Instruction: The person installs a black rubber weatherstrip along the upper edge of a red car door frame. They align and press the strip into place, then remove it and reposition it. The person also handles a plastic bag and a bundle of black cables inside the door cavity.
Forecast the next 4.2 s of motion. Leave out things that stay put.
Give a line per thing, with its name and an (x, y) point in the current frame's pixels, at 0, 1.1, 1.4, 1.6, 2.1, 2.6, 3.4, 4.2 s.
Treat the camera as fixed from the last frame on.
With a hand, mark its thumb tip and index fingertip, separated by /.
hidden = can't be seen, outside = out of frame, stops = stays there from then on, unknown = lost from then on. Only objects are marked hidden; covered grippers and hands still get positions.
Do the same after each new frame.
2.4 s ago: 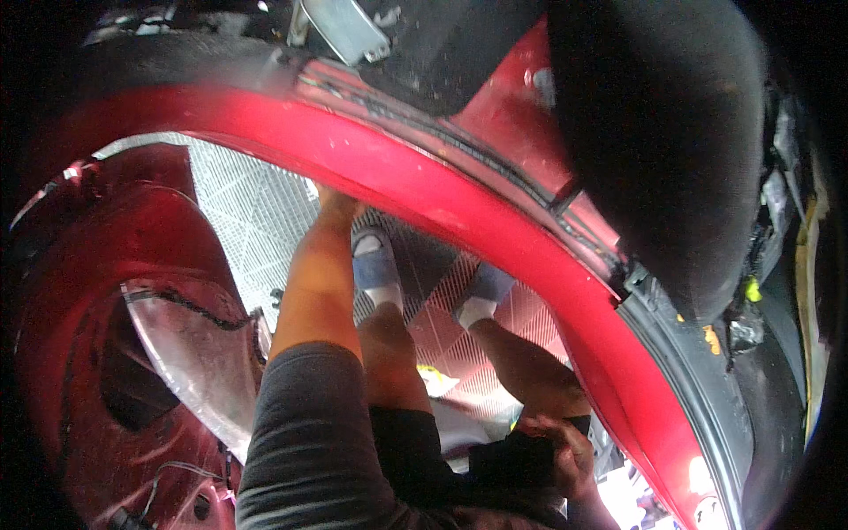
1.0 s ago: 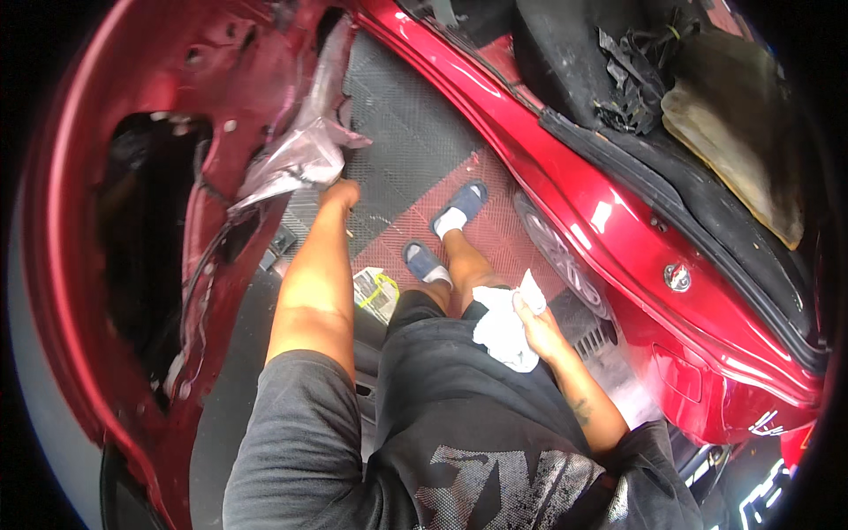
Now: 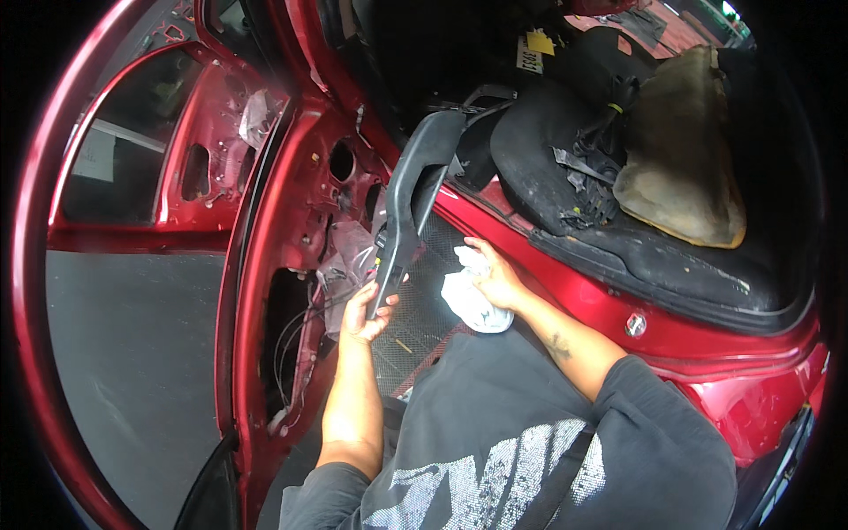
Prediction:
black plastic door armrest trim: (407, 199) (418, 201) (420, 208) (418, 211) (428, 207) (428, 210) (428, 205) (426, 201)
white cloth rag: (473, 297) (425, 248) (428, 250) (428, 252) (432, 249) stops
left hand: (375, 284)/(393, 270) (405, 270)/(408, 265) (407, 271)/(411, 266) (408, 271)/(411, 266) (426, 282)/(403, 268) (425, 280)/(402, 265) (427, 279)/(402, 263) (430, 281)/(411, 270)
right hand: (472, 280)/(468, 241) (425, 266)/(408, 226) (429, 267)/(413, 227) (428, 266)/(413, 227) (432, 259)/(417, 221) stops

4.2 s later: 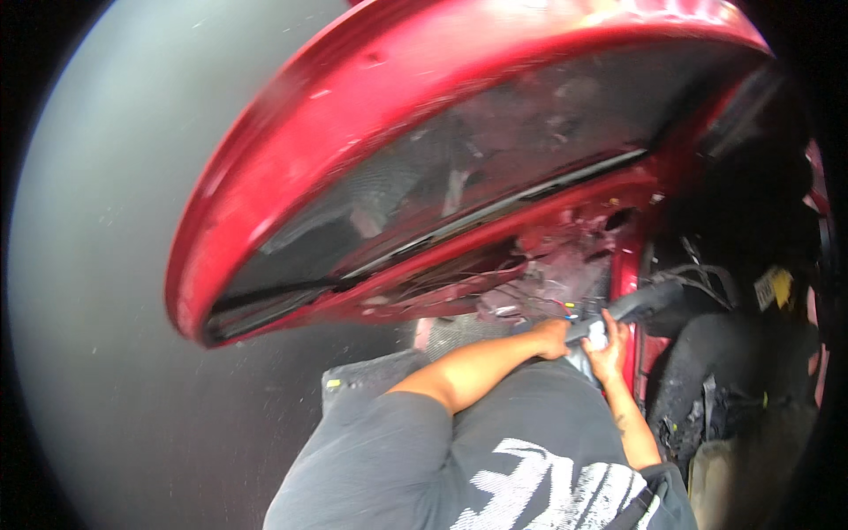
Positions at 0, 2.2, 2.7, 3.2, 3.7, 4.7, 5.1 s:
black plastic door armrest trim: (625, 307) (583, 358) (587, 356) (583, 356) (585, 353) (590, 338) (588, 332)
white cloth rag: (595, 339) (530, 369) (528, 369) (526, 370) (533, 372) (534, 366) (534, 364)
left hand: (567, 353)/(565, 331) (543, 338)/(549, 335) (538, 340)/(541, 332) (538, 343)/(535, 327) (545, 344)/(546, 335) (541, 336)/(537, 330) (541, 338)/(538, 332)
right hand: (584, 343)/(606, 311) (556, 348)/(546, 347) (551, 347)/(544, 347) (549, 350)/(544, 350) (555, 352)/(548, 351) (556, 342)/(553, 342) (553, 340)/(549, 339)

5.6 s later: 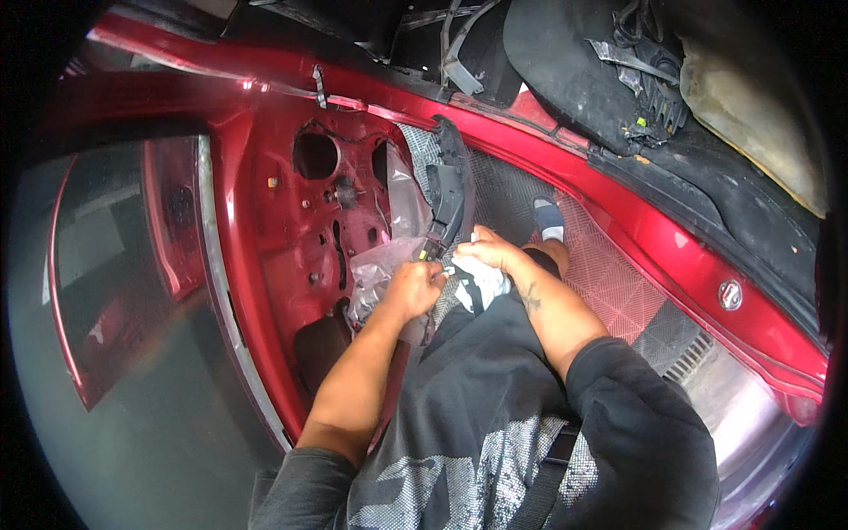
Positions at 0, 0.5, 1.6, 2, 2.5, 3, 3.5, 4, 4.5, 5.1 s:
black plastic door armrest trim: (453, 192) (472, 180) (486, 184) (458, 208) (450, 214) (445, 220) (441, 224) (440, 219) stops
white cloth rag: (478, 281) (489, 273) (489, 297) (487, 287) (480, 294) (474, 294) (473, 295) (473, 289) (483, 275) (477, 270)
left hand: (447, 274)/(439, 273) (452, 269)/(444, 266) (424, 219)/(413, 214) (449, 284)/(441, 276) (445, 288)/(433, 284) (446, 292)/(435, 289) (452, 295)/(441, 295) (453, 293)/(440, 295) (455, 277)/(448, 268) (448, 275)/(440, 269)
right hand: (457, 250)/(460, 243) (464, 244)/(463, 240) (467, 266)/(464, 234) (459, 259)/(456, 261) (450, 263)/(454, 272) (446, 267)/(446, 266) (451, 272)/(455, 272) (452, 267)/(455, 268) (447, 250)/(447, 258) (447, 257)/(452, 266)

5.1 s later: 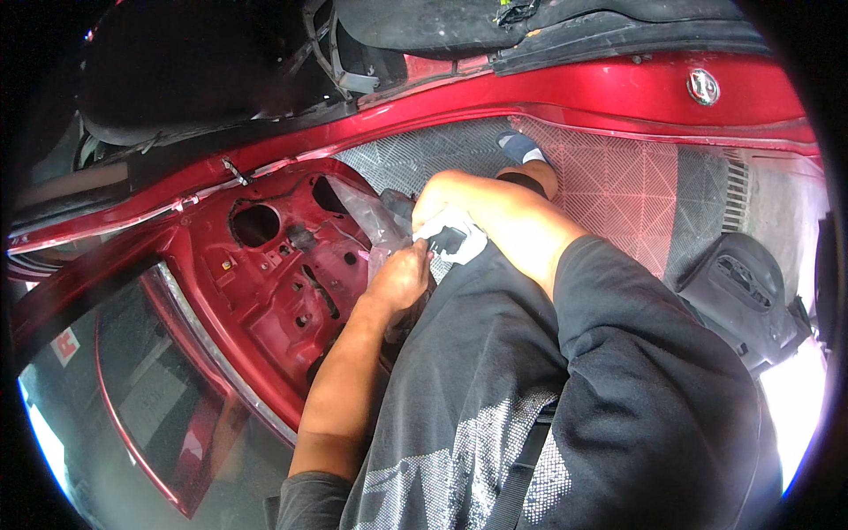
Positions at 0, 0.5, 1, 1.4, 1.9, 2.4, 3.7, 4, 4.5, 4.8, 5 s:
black plastic door armrest trim: (399, 208) (403, 219) (424, 154) outside outside outside outside outside outside outside hidden
white cloth rag: (453, 235) (456, 244) (516, 202) (481, 49) (469, 99) (496, 170) (496, 8) (496, 8) (496, 8) hidden hidden
translucent plastic sheet: (380, 236) (380, 236) (380, 236) (380, 236) (380, 236) (380, 236) (382, 268) (374, 283) (382, 285) (403, 298) (396, 307)
bundle of black cables: hidden hidden hidden hidden (407, 300) hidden (364, 503) outside stops
left hand: (429, 255)/(421, 254) (432, 265)/(427, 260) (414, 252)/(397, 244) (429, 278)/(426, 274) (385, 333)/(390, 326) (514, 278)/(496, 263) (376, 374)/(372, 370) (434, 364)/(429, 359) (406, 352)/(408, 345) (441, 360)/(423, 362) (422, 356)/(406, 366)
right hand: (424, 240)/(435, 245) (437, 245)/(447, 244) (475, 190)/(482, 187) (429, 14)/(461, 12) (439, 60)/(420, 50) (455, 133)/(459, 134) (394, 297)/(388, 258) (315, 281)/(310, 262) (376, 307)/(330, 320) (384, 356)/(377, 370) (390, 380)/(385, 374)

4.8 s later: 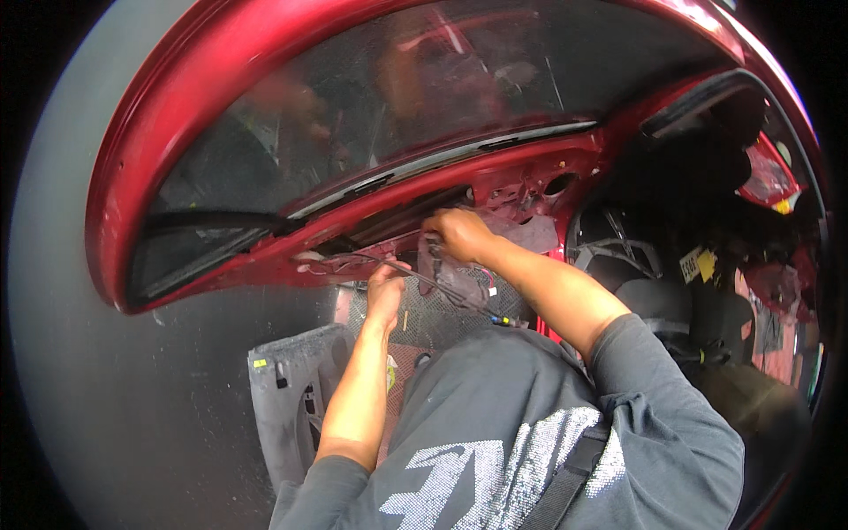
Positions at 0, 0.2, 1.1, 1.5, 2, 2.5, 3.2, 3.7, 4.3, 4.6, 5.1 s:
translucent plastic sheet: (461, 262) (452, 252) (405, 266) (398, 270) (404, 242) (448, 261) (438, 266) (419, 251) (414, 251) (404, 251) (400, 252)
bundle of black cables: (437, 284) (437, 284) (382, 259) (356, 268) (329, 273) (303, 308) (295, 299) (285, 288) hidden hidden hidden
left hand: (404, 279)/(403, 262) (428, 271)/(411, 249) (349, 268)/(346, 260) (342, 267)/(342, 257) (430, 270)/(431, 257) (391, 276)/(387, 271) (375, 283)/(372, 277) (347, 246)/(351, 238) (349, 258)/(341, 267) (353, 267)/(323, 258) (336, 271)/(332, 259)
right hand: (441, 241)/(425, 227) (413, 236)/(413, 230) (458, 240)/(445, 224) (445, 260)/(438, 237) (421, 237)/(419, 229) (443, 263)/(417, 259) (424, 263)/(424, 256) (414, 260)/(418, 253) (400, 252)/(394, 236) (410, 252)/(378, 245) (400, 247)/(381, 239)

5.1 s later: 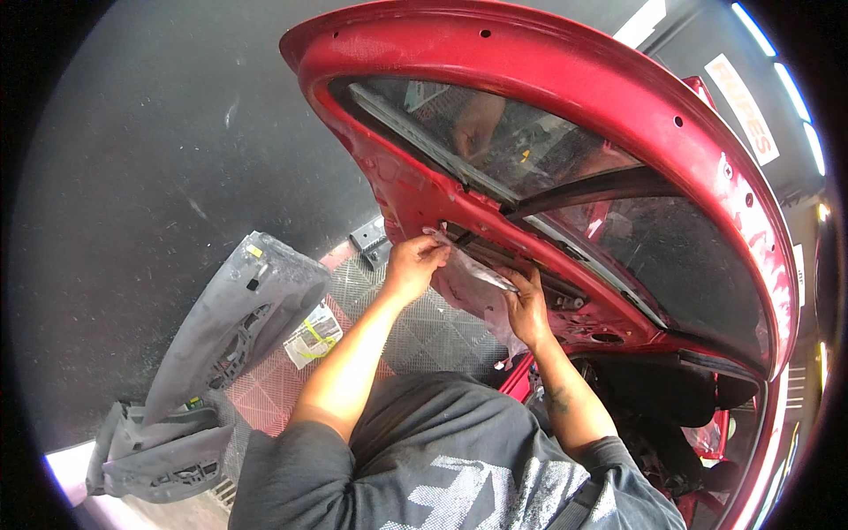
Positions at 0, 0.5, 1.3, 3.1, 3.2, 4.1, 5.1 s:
translucent plastic sheet: (473, 281) (472, 273) (477, 277) (513, 299) (510, 297) (516, 319) (516, 314)
bundle of black cables: hidden hidden hidden (534, 322) (535, 322) (574, 325) (566, 319)
left hand: (439, 259)/(446, 247) (437, 224)/(428, 230) (438, 215)/(429, 225) (517, 316)/(516, 294) (518, 319)/(513, 301) (502, 335)/(506, 320) (529, 328)/(533, 330)
right hand: (509, 293)/(501, 273) (499, 271)/(509, 288) (509, 312)/(515, 300) (526, 345)/(541, 338) (530, 345)/(544, 336) (573, 369)/(568, 343) (570, 340)/(573, 334)

